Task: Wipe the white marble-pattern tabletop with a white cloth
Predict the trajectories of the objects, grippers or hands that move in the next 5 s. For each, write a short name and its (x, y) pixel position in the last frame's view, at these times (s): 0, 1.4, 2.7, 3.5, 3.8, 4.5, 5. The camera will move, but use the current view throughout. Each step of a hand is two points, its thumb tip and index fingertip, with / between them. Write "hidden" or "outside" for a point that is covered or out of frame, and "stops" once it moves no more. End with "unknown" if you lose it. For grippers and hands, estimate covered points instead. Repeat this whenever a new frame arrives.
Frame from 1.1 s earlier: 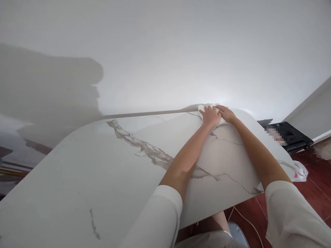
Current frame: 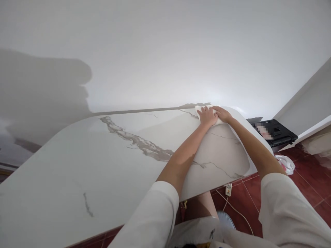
folded white cloth: (209, 115) (226, 151) (222, 126) (210, 111) (212, 111) (215, 119) (224, 133)
left hand: (215, 113)/(211, 110) (233, 151)/(226, 140) (228, 124)/(224, 119) (214, 108)/(211, 106) (217, 108)/(214, 106) (222, 117)/(218, 114) (232, 133)/(227, 127)
right hand: (216, 112)/(210, 108) (231, 144)/(223, 136) (229, 122)/(223, 116) (215, 108)/(210, 105) (218, 108)/(212, 105) (222, 116)/(217, 111) (230, 129)/(225, 123)

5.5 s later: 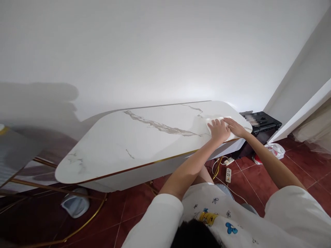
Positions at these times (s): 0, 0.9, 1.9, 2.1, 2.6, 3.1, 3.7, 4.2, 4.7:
folded white cloth: (221, 130) (225, 122) (206, 107) (205, 107) (208, 105) (210, 109) (218, 118) (223, 125) (230, 131)
left hand: (227, 126)/(222, 121) (230, 119)/(227, 116) (209, 103)/(207, 102) (208, 102)/(206, 101) (211, 101)/(209, 101) (214, 105)/(211, 104) (222, 115)/(218, 112) (228, 121)/(222, 117) (236, 127)/(228, 121)
right hand: (226, 125)/(221, 120) (231, 118)/(226, 115) (211, 104)/(207, 101) (210, 103)/(206, 101) (212, 103)/(208, 101) (215, 106)/(211, 104) (222, 114)/(217, 111) (227, 120)/(222, 116) (235, 126)/(228, 121)

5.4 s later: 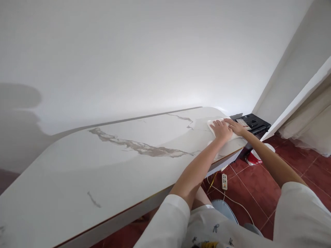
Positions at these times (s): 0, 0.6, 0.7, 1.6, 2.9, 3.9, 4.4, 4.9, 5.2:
folded white cloth: (223, 129) (207, 118) (205, 117) (202, 111) (216, 120) (190, 144) (112, 163) (73, 189) (39, 213)
left hand: (228, 127)/(222, 123) (211, 115)/(208, 112) (210, 114)/(207, 111) (205, 108)/(201, 106) (222, 117)/(217, 114) (188, 144)/(189, 134) (105, 163)/(106, 151) unknown
right hand: (227, 125)/(222, 121) (213, 114)/(208, 111) (211, 113)/(207, 110) (206, 108)/(202, 106) (221, 115)/(216, 113) unknown

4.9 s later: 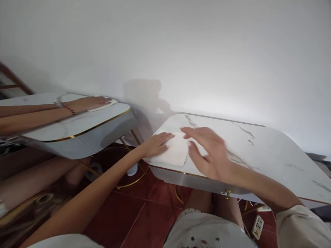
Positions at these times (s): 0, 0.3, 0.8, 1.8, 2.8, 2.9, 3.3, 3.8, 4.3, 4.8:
folded white cloth: (174, 144) (162, 148) (165, 136) (180, 119) (182, 125) (181, 127) (172, 140) (165, 153) (179, 142) (184, 125)
right hand: (188, 152)/(177, 134) (160, 144)/(169, 134) (163, 132)/(171, 126) (180, 115)/(183, 113) (182, 122)/(187, 118) (181, 124)/(186, 120) (172, 136)/(178, 129) (164, 151)/(171, 141) (178, 139)/(183, 133) (183, 122)/(186, 120)

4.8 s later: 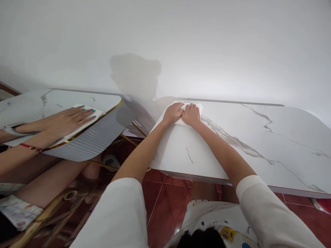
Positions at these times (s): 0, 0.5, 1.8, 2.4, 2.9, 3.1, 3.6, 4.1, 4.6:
folded white cloth: (186, 114) (185, 106) (196, 109) (185, 139) (179, 154) (190, 156) (199, 126) (198, 109) (198, 105)
left hand: (182, 110)/(185, 105) (182, 102)/(185, 98) (193, 107)/(195, 103) (181, 133)/(184, 125) (175, 151)/(177, 138) (186, 153)/(186, 140) (195, 123)/(197, 117) (195, 106)/(197, 103) (196, 102)/(197, 99)
right hand: (185, 111)/(188, 107) (185, 102)/(187, 100) (196, 108)/(198, 104) (184, 137)/(189, 126) (179, 155)/(182, 140) (191, 156)/(192, 142) (200, 124)/(199, 118) (199, 106)/(198, 103) (201, 100)/(199, 99)

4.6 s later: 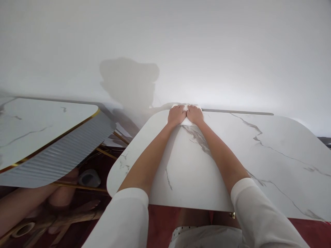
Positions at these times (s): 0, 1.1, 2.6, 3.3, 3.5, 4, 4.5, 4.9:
folded white cloth: (186, 115) (198, 118) (191, 176) (203, 132) (203, 123) (203, 115) (205, 115) (209, 115)
left hand: (184, 111)/(186, 109) (196, 116)/(198, 111) (189, 174)/(187, 157) (201, 128)/(202, 124) (201, 120)/(202, 117) (201, 111)/(202, 109) (204, 111)/(205, 109) (208, 113)/(208, 110)
right hand: (188, 110)/(187, 108) (202, 115)/(201, 110) (194, 175)/(195, 158) (205, 127)/(203, 122) (204, 119)/(203, 116) (206, 110)/(203, 110) (209, 110)/(206, 110) (212, 112)/(210, 110)

